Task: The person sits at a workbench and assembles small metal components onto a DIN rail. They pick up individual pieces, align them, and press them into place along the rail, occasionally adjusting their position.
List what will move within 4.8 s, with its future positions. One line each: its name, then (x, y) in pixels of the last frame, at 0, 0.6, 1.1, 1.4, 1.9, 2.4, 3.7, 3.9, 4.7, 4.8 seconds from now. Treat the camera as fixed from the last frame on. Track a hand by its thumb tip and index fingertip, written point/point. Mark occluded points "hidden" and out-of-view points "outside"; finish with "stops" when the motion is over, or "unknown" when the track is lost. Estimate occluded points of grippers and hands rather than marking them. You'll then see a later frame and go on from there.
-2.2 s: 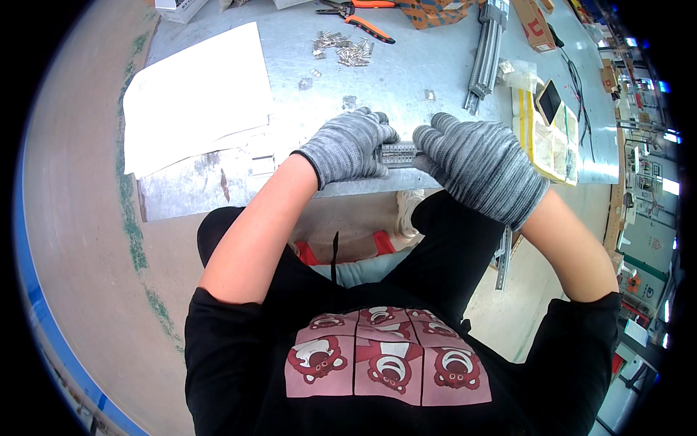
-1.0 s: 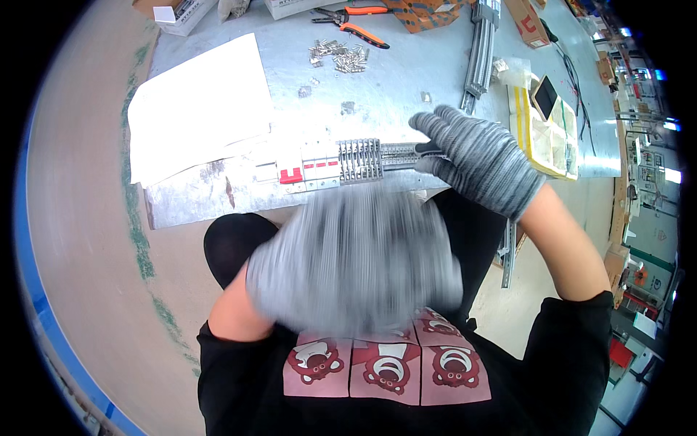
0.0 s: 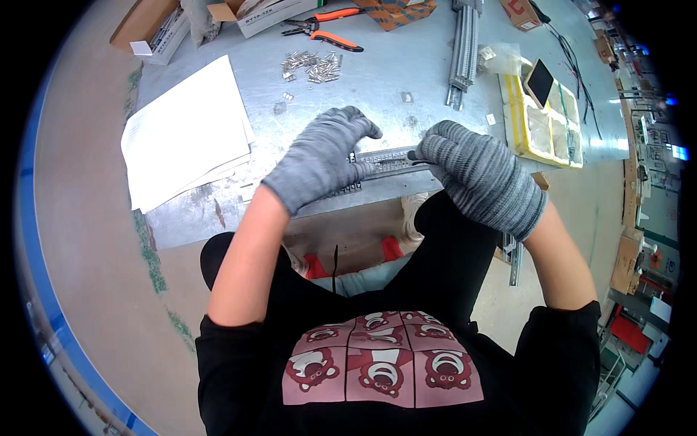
black-handled screwdriver: (412, 156) (407, 156) (397, 158) (392, 161) (397, 157) (391, 163) (396, 157) (389, 163) (399, 155) (392, 161)
right hand: (439, 164)/(424, 152) (437, 161)/(422, 151) (430, 165)/(401, 155) (422, 170)/(391, 150) (435, 165)/(391, 137) (424, 175)/(377, 138) (428, 172)/(391, 135) (415, 174)/(383, 141) (424, 174)/(383, 125) (424, 177)/(379, 129)

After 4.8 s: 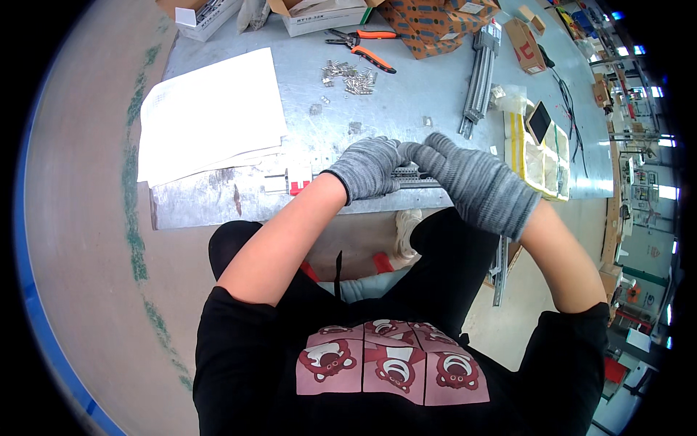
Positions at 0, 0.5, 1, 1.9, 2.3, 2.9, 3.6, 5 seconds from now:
right hand: (445, 190)/(414, 143) (437, 174)/(411, 143) (434, 186)/(417, 148) (433, 184)/(426, 159) (438, 177)/(430, 164) (438, 184)/(428, 167) (442, 180)/(434, 162) (441, 180)/(441, 170)

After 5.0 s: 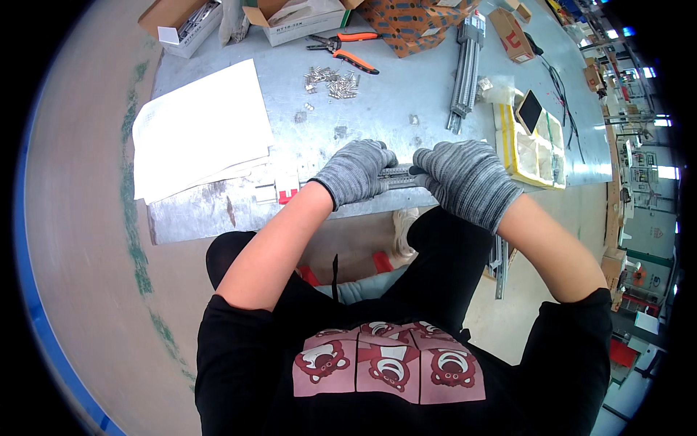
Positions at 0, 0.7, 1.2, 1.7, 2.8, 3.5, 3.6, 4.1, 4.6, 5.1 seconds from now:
right hand: (429, 178)/(429, 168) (429, 178)/(426, 167) (434, 177)/(422, 166) (432, 181)/(403, 158) (432, 185)/(402, 147) (431, 186)/(403, 144) (427, 177)/(398, 134) (425, 186)/(396, 139) (413, 180)/(387, 123) (429, 178)/(393, 140)

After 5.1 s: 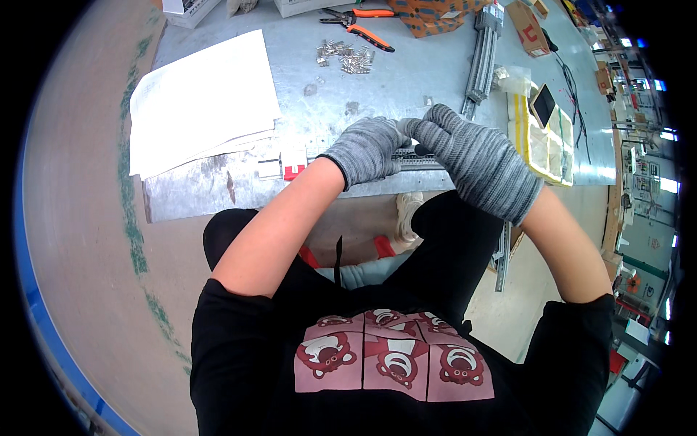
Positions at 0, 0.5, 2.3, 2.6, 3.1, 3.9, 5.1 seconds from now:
left hand: (398, 162)/(405, 145) (403, 164)/(400, 143) (394, 165)/(408, 136) (369, 159)/(378, 126) (368, 168)/(374, 137) (373, 169)/(374, 137) (366, 171)/(376, 136)
right hand: (444, 162)/(410, 119) (437, 157)/(424, 124) (442, 161)/(438, 147) (439, 160)/(435, 147) (439, 160)/(434, 148) (442, 160)/(401, 116) (420, 156)/(396, 112)

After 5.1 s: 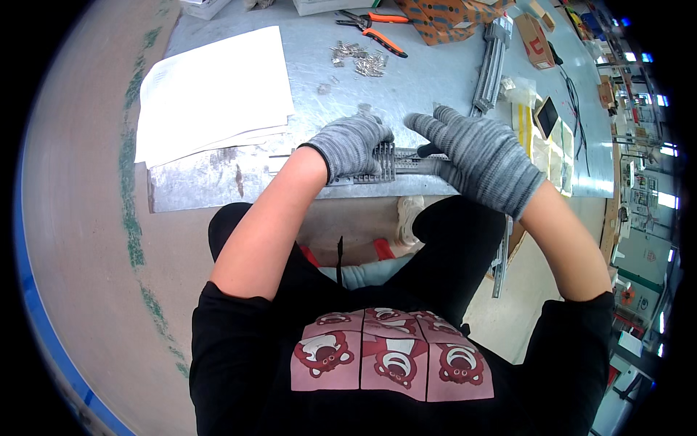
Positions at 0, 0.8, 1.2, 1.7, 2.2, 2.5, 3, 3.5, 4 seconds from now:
right hand: (432, 158)/(410, 115) (428, 158)/(412, 123) (442, 157)/(419, 129) (426, 159)/(414, 129) (432, 159)/(416, 120) (440, 157)/(417, 120) (436, 164)/(415, 123) (433, 159)/(415, 112) (438, 168)/(412, 115)

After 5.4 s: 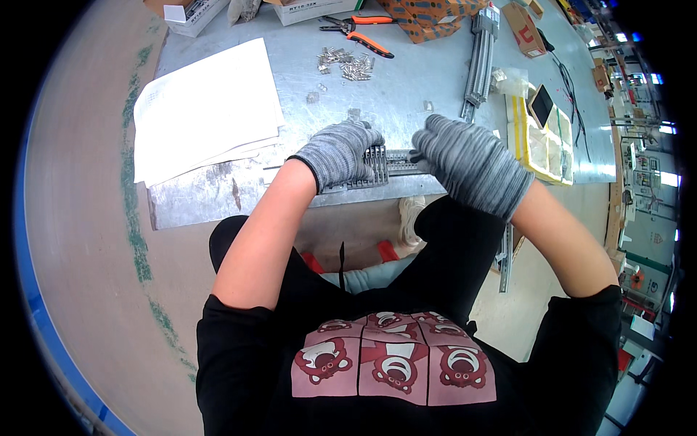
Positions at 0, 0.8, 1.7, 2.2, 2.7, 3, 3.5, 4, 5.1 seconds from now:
right hand: (431, 160)/(424, 144) (428, 154)/(433, 135) (431, 153)/(427, 140) (436, 155)/(430, 143) (433, 157)/(425, 144) (431, 158)/(423, 144) (433, 156)/(420, 142) (438, 158)/(423, 146) (445, 156)/(404, 133)

